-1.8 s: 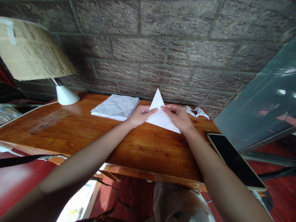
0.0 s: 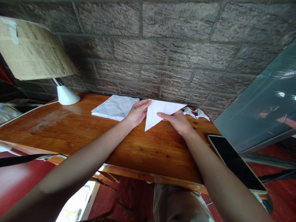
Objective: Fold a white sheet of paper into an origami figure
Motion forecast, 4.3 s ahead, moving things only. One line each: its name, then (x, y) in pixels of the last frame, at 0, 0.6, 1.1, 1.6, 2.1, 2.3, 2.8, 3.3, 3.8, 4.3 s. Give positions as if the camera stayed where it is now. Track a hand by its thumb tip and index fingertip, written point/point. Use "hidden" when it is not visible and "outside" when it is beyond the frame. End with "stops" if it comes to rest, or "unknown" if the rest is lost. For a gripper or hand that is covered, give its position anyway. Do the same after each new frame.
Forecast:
left hand: (153, 101)/(151, 101) (156, 103)/(154, 104) (156, 102)/(155, 104) (158, 108)/(157, 106) (158, 107)/(159, 106) (157, 105)/(157, 104) (153, 101)/(152, 97) (153, 100)/(153, 97) (154, 101)/(154, 97) (156, 101)/(155, 98)
right hand: (158, 114)/(158, 108) (159, 113)/(159, 107) (159, 113)/(159, 107) (159, 113)/(159, 108) (159, 112)/(160, 107) (159, 114)/(158, 108) (167, 102)/(170, 107) (168, 103)/(169, 104) (168, 103)/(170, 105) (167, 103)/(171, 101)

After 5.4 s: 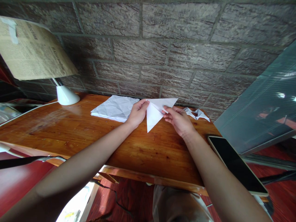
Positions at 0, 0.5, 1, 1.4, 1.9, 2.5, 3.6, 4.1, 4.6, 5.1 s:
left hand: (152, 100)/(153, 103) (149, 100)/(149, 101) (150, 98)/(150, 99) (150, 99)/(150, 98) (150, 98)/(150, 98) (148, 98)/(147, 102) (149, 97)/(148, 95) (148, 96)/(147, 93) (148, 96)/(146, 95) (150, 99)/(148, 92)
right hand: (163, 106)/(165, 110) (159, 108)/(161, 113) (158, 110)/(159, 111) (159, 108)/(161, 111) (159, 109)/(159, 111) (158, 109)/(159, 112) (158, 108)/(158, 108) (159, 109)/(158, 108) (158, 109)/(158, 109) (159, 108)/(158, 107)

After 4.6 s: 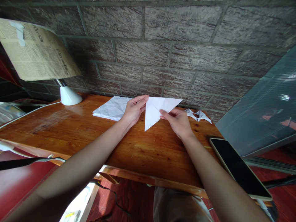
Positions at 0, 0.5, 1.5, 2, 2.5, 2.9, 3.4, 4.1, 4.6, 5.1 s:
white folded paper triangle: (157, 109) (157, 109) (156, 111) (159, 112) (167, 113) (167, 112) (167, 111) (167, 110) (167, 112) (165, 111)
left hand: (149, 97)/(148, 96) (152, 100)/(150, 93) (146, 94)/(144, 96) (156, 103)/(154, 102) (162, 113)/(161, 109) (162, 112)/(161, 111) (161, 112)/(161, 109) (162, 113)/(161, 113) (161, 113)/(159, 114) (161, 111)/(158, 112)
right hand: (159, 110)/(159, 110) (160, 109)/(160, 108) (158, 112)/(158, 112) (161, 110)/(161, 112) (167, 107)/(167, 110) (167, 108)/(167, 110) (167, 107)/(167, 110) (165, 110)/(167, 111) (164, 111)/(167, 112) (166, 110)/(166, 111)

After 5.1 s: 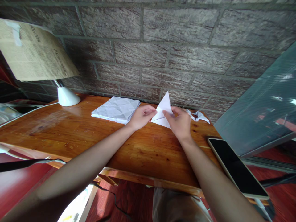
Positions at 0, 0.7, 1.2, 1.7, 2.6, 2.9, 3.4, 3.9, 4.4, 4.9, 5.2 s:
white folded paper triangle: (163, 112) (162, 112) (162, 113) (161, 111) (165, 110) (163, 111) (161, 108) (159, 106) (159, 109) (157, 111) (160, 113)
left hand: (160, 112)/(156, 113) (156, 108)/(154, 109) (159, 112)/(158, 110) (159, 112)/(159, 110) (162, 113)/(162, 116) (161, 112)/(160, 118) (160, 110)/(160, 116) (158, 108)/(159, 113) (155, 107)/(156, 111) (156, 102)/(156, 110) (161, 108)/(161, 108)
right hand: (165, 111)/(165, 112) (167, 107)/(168, 104) (164, 109)/(167, 106) (160, 113)/(161, 109) (162, 112)/(165, 117) (160, 113)/(163, 118) (161, 112)/(162, 114) (159, 115)/(153, 111) (159, 115)/(152, 112) (157, 116)/(151, 113) (159, 113)/(154, 113)

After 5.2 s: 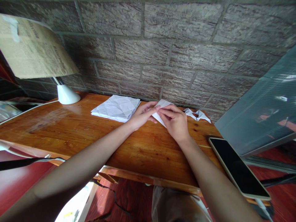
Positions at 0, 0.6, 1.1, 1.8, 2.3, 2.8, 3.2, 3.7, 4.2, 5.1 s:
white folded paper triangle: (161, 112) (159, 120) (156, 120) (158, 126) (158, 126) stops
left hand: (161, 107)/(162, 106) (158, 110)/(158, 108) (159, 110)/(157, 107) (163, 117)/(160, 115) (162, 115)/(162, 117) (161, 113)/(161, 118) (161, 113)/(161, 116) (161, 111)/(159, 112) (160, 111)/(160, 112) (162, 112)/(162, 112)
right hand: (160, 112)/(155, 111) (179, 99)/(177, 98) (166, 109)/(157, 108) (162, 114)/(161, 116) (163, 113)/(163, 115) (163, 113)/(162, 116) (163, 113)/(162, 115) (163, 111)/(162, 112) stops

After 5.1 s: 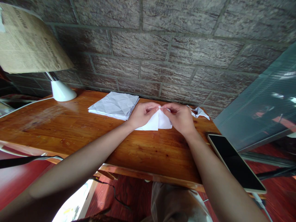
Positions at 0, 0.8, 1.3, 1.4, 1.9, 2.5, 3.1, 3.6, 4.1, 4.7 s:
left hand: (161, 108)/(162, 108) (164, 115)/(162, 110) (163, 117)/(162, 113) (163, 117)/(162, 112) (161, 111)/(162, 113) (160, 107)/(160, 111) (159, 106)/(159, 112) stops
right hand: (163, 108)/(160, 109) (162, 107)/(161, 109) (162, 108)/(160, 110) (162, 108)/(160, 109) (162, 107)/(161, 108) (167, 99)/(161, 107) (161, 109)/(161, 105) stops

